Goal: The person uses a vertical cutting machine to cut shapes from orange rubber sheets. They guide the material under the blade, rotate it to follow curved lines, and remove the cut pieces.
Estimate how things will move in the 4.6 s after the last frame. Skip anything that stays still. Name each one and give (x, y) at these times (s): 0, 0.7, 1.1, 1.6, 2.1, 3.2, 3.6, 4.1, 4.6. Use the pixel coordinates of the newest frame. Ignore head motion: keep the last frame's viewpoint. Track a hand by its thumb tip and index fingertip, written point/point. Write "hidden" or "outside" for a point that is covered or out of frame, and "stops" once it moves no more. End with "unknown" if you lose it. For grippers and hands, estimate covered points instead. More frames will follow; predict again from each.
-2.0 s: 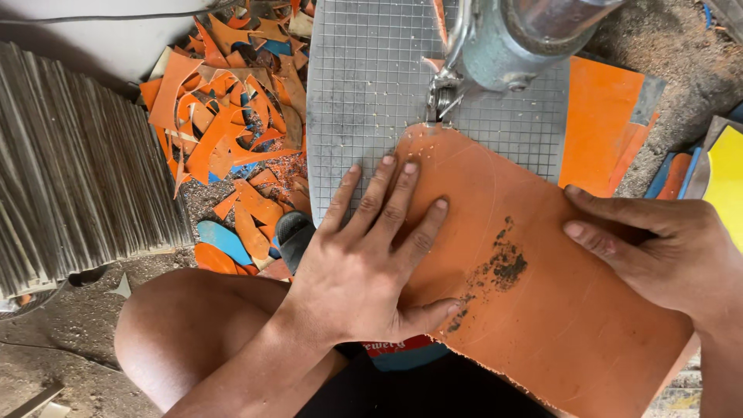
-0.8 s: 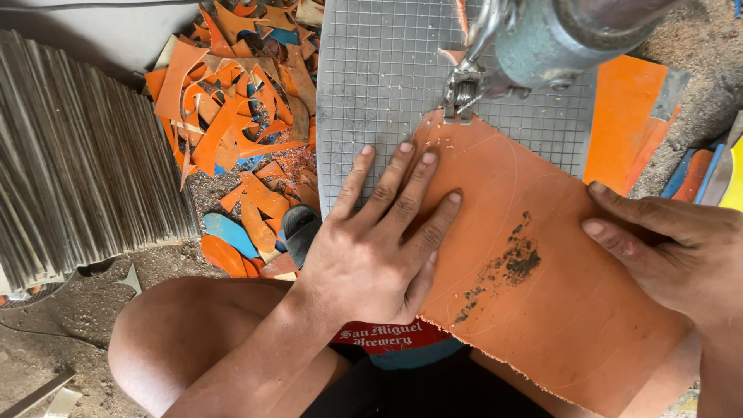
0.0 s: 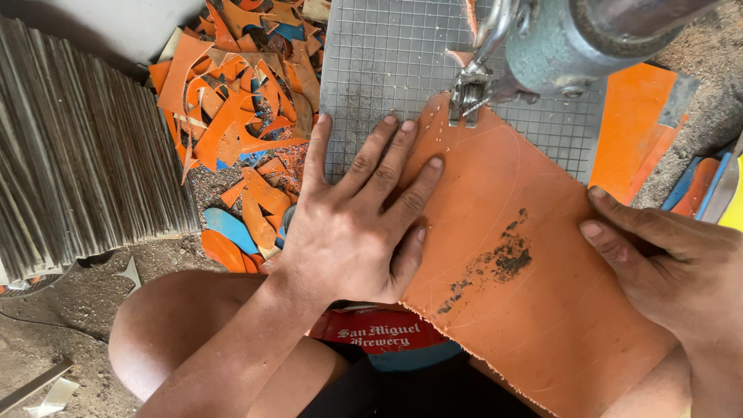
large orange rubber sheet: (534, 255) (531, 241) (531, 233) (532, 220) (542, 203) (582, 175) (583, 163) (581, 148) (582, 132)
left hand: (419, 227)/(431, 161) (411, 188)/(425, 124) (411, 171)/(429, 109) (409, 158)/(433, 92) (418, 140)/(433, 72) (438, 189)/(417, 90) (408, 232)/(403, 140) (430, 218)/(411, 129) (436, 209)/(412, 117)
right hand: (590, 221)/(604, 193) (594, 202)/(606, 180) (595, 192)/(608, 168) (599, 180)/(612, 156) (608, 147)/(615, 123) (456, 261)/(467, 203) (461, 247)/(467, 203) (467, 242)/(484, 191) (477, 225)/(489, 176)

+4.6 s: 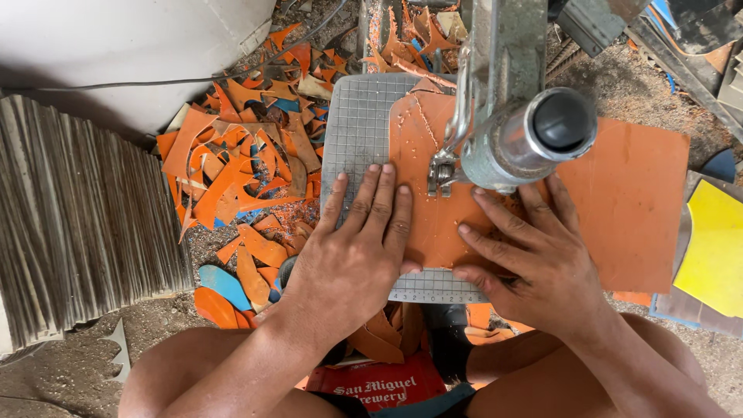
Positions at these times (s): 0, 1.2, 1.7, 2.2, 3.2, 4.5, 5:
large orange rubber sheet: (536, 197) (537, 140) (534, 109) (509, 90) (453, 69) (406, 62) (467, 32)
small orange rubber cutout: hidden (409, 140) (397, 132) (389, 124) (371, 132) (345, 159) (395, 208)
left hand: (423, 264)/(399, 188) (435, 231)/(399, 158) (438, 215)/(396, 152) (443, 197)/(391, 144) (408, 203)/(388, 166) (422, 199)/(421, 139) (404, 240)/(391, 187)
right hand: (460, 276)/(467, 233) (474, 238)/(474, 196) (501, 211)/(489, 195) (513, 178)/(504, 158) (494, 122)/(502, 99) (494, 29)/(475, 19) (559, 43)/(573, 14)

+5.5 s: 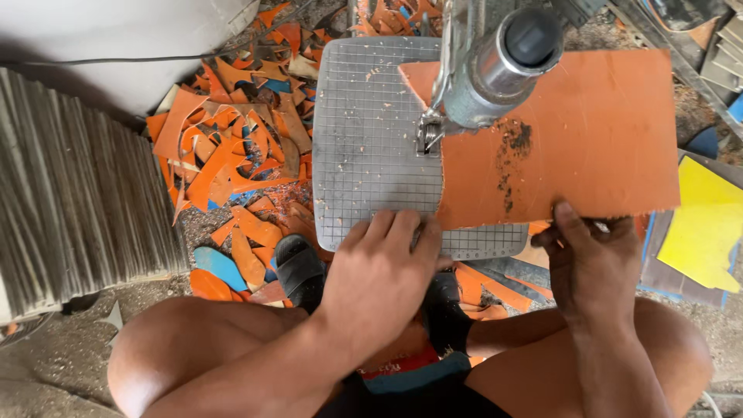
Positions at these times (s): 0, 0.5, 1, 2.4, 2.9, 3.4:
large orange rubber sheet: (548, 139) (544, 160) (542, 173) (529, 136) (533, 127) (531, 125)
left hand: (433, 264)/(430, 224) (388, 232)/(402, 216) (393, 226)/(403, 215) (383, 207)/(402, 193) (396, 192)/(400, 185) (399, 196)/(396, 192)
right hand: (569, 211)/(578, 201) (474, 243)/(476, 176) (453, 244)/(474, 178) (460, 222)/(465, 157) (461, 209)/(467, 145) (461, 211)/(466, 147)

